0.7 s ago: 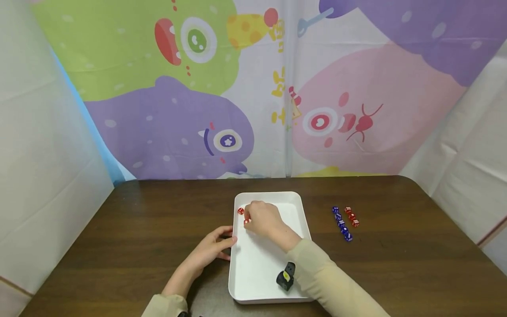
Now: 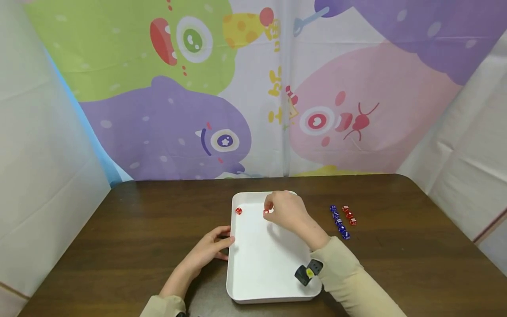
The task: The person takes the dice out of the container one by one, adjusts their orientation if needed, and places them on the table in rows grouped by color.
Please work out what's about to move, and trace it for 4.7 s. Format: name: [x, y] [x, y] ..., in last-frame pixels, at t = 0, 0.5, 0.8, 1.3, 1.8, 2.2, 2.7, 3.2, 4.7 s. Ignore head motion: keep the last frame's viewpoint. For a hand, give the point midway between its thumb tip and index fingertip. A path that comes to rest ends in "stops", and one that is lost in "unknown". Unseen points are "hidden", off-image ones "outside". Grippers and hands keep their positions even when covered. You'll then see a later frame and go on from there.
red die: [267, 212] [285, 209] [297, 208] [317, 209] [339, 211] [354, 217] [357, 222] [358, 226] [357, 228]
right hand: [264, 210] [281, 207] [291, 206] [310, 207] [330, 208] [345, 214] [350, 220] [351, 221] [279, 200]

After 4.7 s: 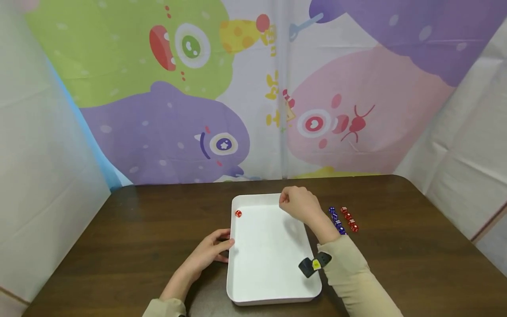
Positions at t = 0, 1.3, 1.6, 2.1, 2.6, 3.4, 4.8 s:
red die: [238, 214] [238, 214] [238, 214] [244, 220] [251, 218] [271, 217] [336, 217]
right hand: [278, 201] [237, 213] [237, 215] [242, 217] [248, 215] [267, 215] [327, 215]

